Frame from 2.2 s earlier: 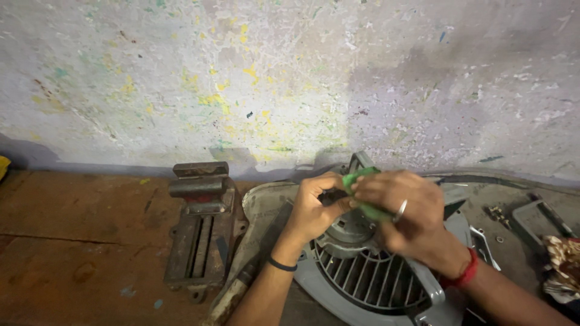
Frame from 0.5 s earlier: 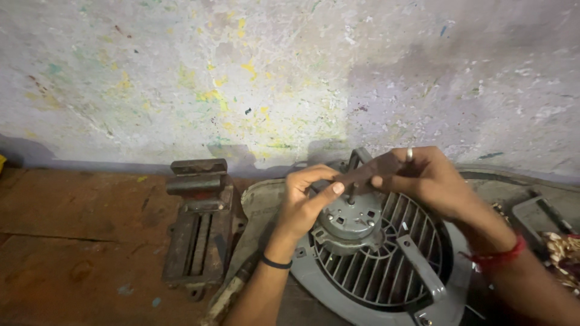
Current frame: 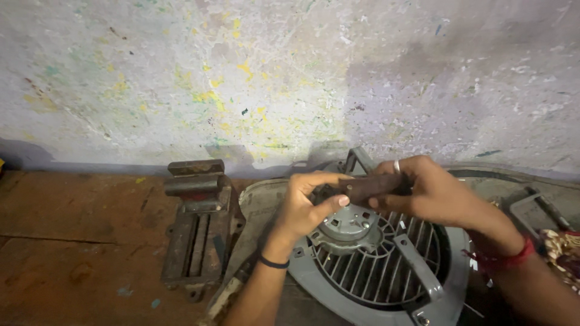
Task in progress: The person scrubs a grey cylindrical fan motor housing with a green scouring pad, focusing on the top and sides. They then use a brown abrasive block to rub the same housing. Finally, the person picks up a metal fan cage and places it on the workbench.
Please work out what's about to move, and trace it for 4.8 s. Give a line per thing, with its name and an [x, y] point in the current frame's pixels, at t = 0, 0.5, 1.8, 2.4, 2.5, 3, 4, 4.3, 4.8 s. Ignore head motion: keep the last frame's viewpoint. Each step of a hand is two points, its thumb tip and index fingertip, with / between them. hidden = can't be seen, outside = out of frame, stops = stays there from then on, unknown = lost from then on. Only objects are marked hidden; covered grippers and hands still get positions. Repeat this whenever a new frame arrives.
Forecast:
brown sandpaper piece with green backing: [372, 187] [366, 188] [366, 189] [367, 189] [367, 188] [366, 189] [361, 187] [360, 185] [369, 196]
left hand: [346, 200]/[350, 182] [351, 200]/[346, 186] [352, 197]/[351, 183] [351, 196]/[354, 178] [354, 201]/[355, 177] [350, 199]/[353, 174] [350, 194]/[345, 157] stops
right hand: [374, 205]/[364, 193] [370, 203]/[358, 188] [375, 204]/[362, 194] [372, 204]/[363, 192] [372, 205]/[358, 190] [372, 207]/[357, 195] [356, 198]/[339, 177] [359, 198]/[341, 174] [369, 205]/[348, 176]

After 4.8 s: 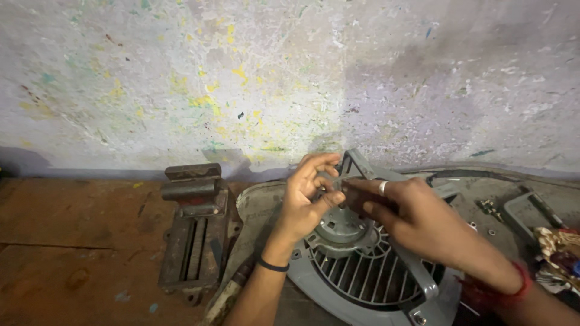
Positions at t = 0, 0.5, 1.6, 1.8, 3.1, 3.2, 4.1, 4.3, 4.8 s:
brown sandpaper piece with green backing: [365, 197] [362, 190] [365, 195] [358, 191] [361, 189] [365, 192] [365, 191] [361, 186] [370, 185]
right hand: [365, 206]/[344, 177] [356, 199]/[336, 174] [363, 205]/[344, 185] [358, 202]/[336, 180] [360, 198]/[338, 181] [363, 200]/[340, 182] [365, 199]/[348, 183] [359, 194]/[343, 178] [369, 190]/[350, 166]

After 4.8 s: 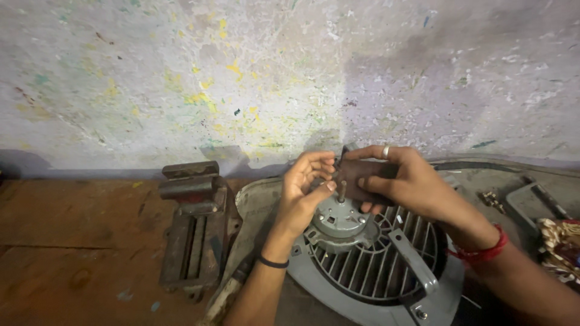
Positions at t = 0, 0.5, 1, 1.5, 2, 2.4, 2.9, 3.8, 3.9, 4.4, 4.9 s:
brown sandpaper piece with green backing: [367, 179] [370, 185] [373, 175] [362, 181] [350, 179] [357, 183] [354, 182] [354, 180] [358, 175] [348, 178] [352, 178]
left hand: [335, 184]/[333, 156] [335, 188]/[338, 162] [342, 205]/[343, 163] [349, 194]/[342, 156] [345, 191]/[347, 166] [340, 193]/[348, 175] [344, 193]/[348, 183] [342, 190]/[345, 181] [342, 191]/[343, 181] [345, 190]/[347, 177] [343, 190]/[347, 174]
right hand: [366, 184]/[347, 160] [370, 190]/[349, 171] [371, 177]/[355, 150] [362, 187]/[338, 173] [351, 190]/[331, 177] [357, 188]/[333, 174] [356, 190]/[336, 175] [359, 187]/[336, 174] [357, 180]/[334, 169] [357, 179]/[336, 172] [359, 171]/[345, 171]

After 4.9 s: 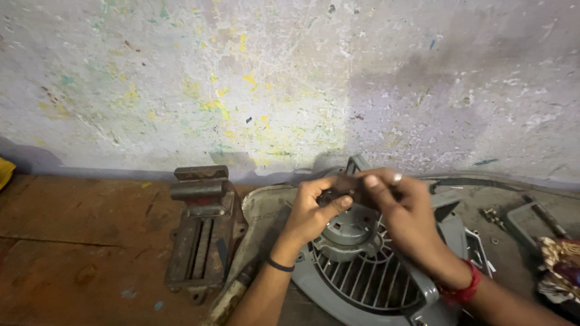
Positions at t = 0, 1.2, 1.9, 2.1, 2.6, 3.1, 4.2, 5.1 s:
left hand: [352, 200]/[356, 184] [356, 206]/[355, 179] [363, 209]/[358, 184] [361, 212]/[361, 188] [358, 208]/[333, 155] [361, 209]/[345, 161] stops

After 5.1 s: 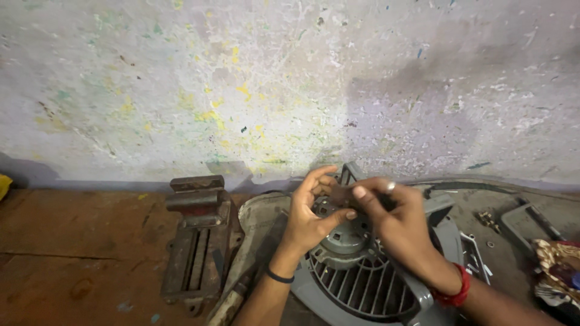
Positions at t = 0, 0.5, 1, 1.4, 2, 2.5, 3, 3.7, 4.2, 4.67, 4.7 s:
right hand: [358, 192]/[351, 191] [365, 192]/[357, 189] [360, 192]/[351, 189] [362, 190]/[356, 188] [368, 186]/[359, 183] [363, 189]/[353, 185] [364, 190]/[356, 185] [361, 191]/[354, 185] stops

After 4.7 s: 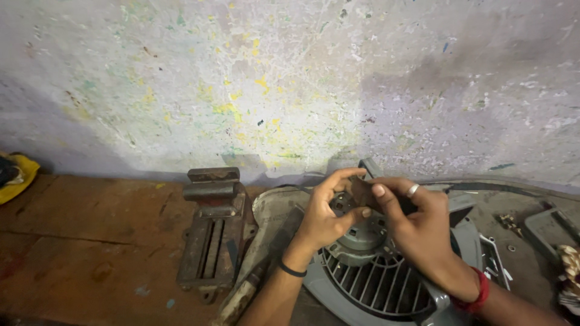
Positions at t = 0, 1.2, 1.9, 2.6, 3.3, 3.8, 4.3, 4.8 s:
brown sandpaper piece with green backing: [374, 197] [380, 195] [379, 195] [382, 195] [383, 193] [384, 196] [382, 198] [362, 192]
right hand: [376, 190]/[371, 184] [382, 187]/[374, 180] [378, 190]/[373, 182] [382, 187]/[375, 179] [383, 187]/[376, 180] [386, 187]/[379, 180] [382, 192]/[374, 182] [365, 210]/[359, 196]

